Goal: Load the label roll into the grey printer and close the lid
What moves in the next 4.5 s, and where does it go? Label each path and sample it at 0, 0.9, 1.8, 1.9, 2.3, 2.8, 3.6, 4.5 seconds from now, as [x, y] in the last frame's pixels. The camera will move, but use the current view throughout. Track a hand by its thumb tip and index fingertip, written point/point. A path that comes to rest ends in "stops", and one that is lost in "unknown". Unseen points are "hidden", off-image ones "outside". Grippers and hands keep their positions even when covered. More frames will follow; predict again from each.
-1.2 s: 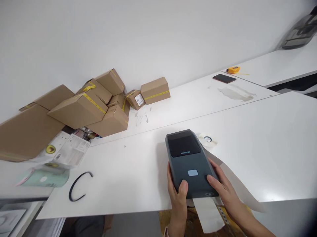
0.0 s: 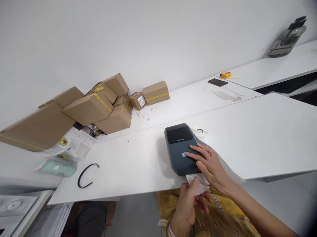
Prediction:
grey label printer: [183, 149] [182, 149] [184, 145] [184, 146] [181, 139] stops
thin white paper roll: [197, 183] [195, 183] [186, 158] [186, 158] [186, 158] [186, 158] hidden [222, 135]
left hand: [196, 178]/[209, 192] [200, 185]/[210, 195] [161, 156]/[162, 146] [161, 147]/[162, 142] [168, 140]/[166, 136] [173, 137]/[167, 135] [168, 139]/[161, 132] [169, 139]/[165, 134]
right hand: [197, 162]/[186, 154] [190, 163]/[184, 155] [192, 145]/[193, 127] [186, 127]/[185, 113] [175, 90]/[174, 96] [182, 133]/[179, 134] unknown

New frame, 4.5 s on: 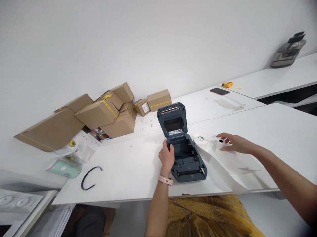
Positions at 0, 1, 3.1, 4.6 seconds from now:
grey label printer: [181, 145] [182, 145] [181, 145] [186, 155]
thick white label roll: [201, 141] [202, 133] [194, 186] [194, 186]
left hand: [170, 145]/[167, 139] [170, 145]/[166, 140] [173, 180]/[175, 177] [170, 172]/[166, 168]
right hand: [223, 147]/[220, 139] [205, 138]/[197, 130] [178, 101]/[176, 98] [197, 161]/[200, 150]

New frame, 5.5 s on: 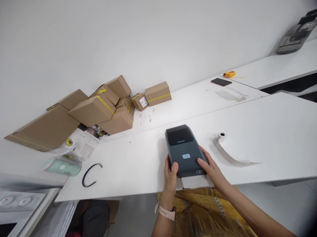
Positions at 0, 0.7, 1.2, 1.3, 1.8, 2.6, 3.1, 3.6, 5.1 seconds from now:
grey label printer: [185, 151] [186, 152] [186, 152] [185, 152] [183, 151] [185, 151] [184, 147] [180, 139] [179, 135]
thick white label roll: [195, 182] [195, 184] [195, 183] [196, 183] [194, 183] [194, 183] [194, 183] [194, 183] [181, 148]
left hand: [176, 161]/[172, 152] [193, 178]/[200, 190] [193, 180]/[200, 193] [196, 185]/[203, 201] [161, 174]/[166, 172] [172, 170]/[165, 158] [155, 145]/[154, 134] [171, 142]/[167, 138] [169, 143]/[161, 135]
right hand: [198, 157]/[198, 146] [208, 167]/[195, 158] [206, 166]/[195, 158] [203, 165]/[194, 159] [190, 164]/[184, 158] [199, 166]/[195, 148] [188, 129]/[180, 118] [171, 90]/[171, 98] [187, 155]/[175, 146]

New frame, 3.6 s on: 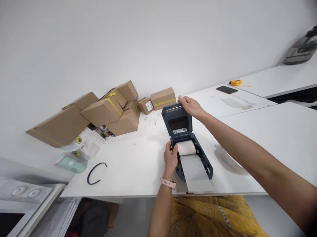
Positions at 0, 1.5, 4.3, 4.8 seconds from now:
thin white paper roll: [228, 158] [228, 158] [187, 149] [188, 152]
thick white label roll: [186, 148] [187, 151] [210, 142] [210, 142]
left hand: [176, 146]/[173, 141] [174, 146]/[167, 138] [177, 147]/[168, 140] [179, 145]/[171, 141]
right hand: [179, 96]/[178, 103] [192, 159]/[181, 149] [178, 148]/[177, 144] unknown

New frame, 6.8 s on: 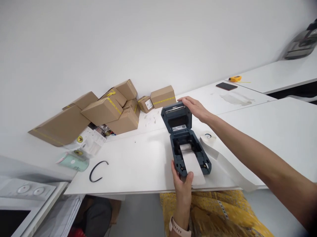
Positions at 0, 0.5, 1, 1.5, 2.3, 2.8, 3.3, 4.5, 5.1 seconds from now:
grey label printer: [185, 141] [187, 150] [188, 152] [189, 151] [188, 150] [189, 151] [187, 150] [188, 146] [186, 139]
thin white paper roll: [188, 154] [188, 154] [188, 154] [188, 154] [196, 179] [197, 179] [187, 149] stops
left hand: [190, 171]/[173, 160] [190, 172]/[174, 161] [181, 168]/[171, 161] [181, 162]/[172, 157] [203, 175]/[208, 187] [203, 175]/[209, 187] [176, 177]/[181, 190] [174, 161]/[171, 154] [176, 145]/[174, 137]
right hand: [183, 100]/[178, 102] [205, 168]/[194, 159] [204, 164]/[198, 163] [201, 159]/[203, 147] [208, 164]/[197, 156] [207, 163]/[197, 155] [195, 165]/[190, 156] [182, 125]/[180, 116] [172, 98]/[174, 101]

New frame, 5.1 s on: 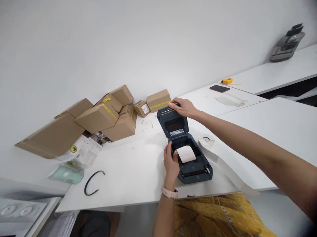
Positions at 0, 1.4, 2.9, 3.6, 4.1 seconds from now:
thin white paper roll: [186, 154] [189, 148] [239, 163] [239, 163] hidden
thick white label roll: [206, 142] [206, 142] [207, 141] [182, 149] [181, 151]
left hand: [174, 150]/[172, 142] [172, 148]/[167, 140] stops
right hand: [168, 103]/[169, 106] [188, 156]/[183, 149] [210, 149]/[201, 138] [190, 157]/[176, 145] [188, 158]/[176, 148]

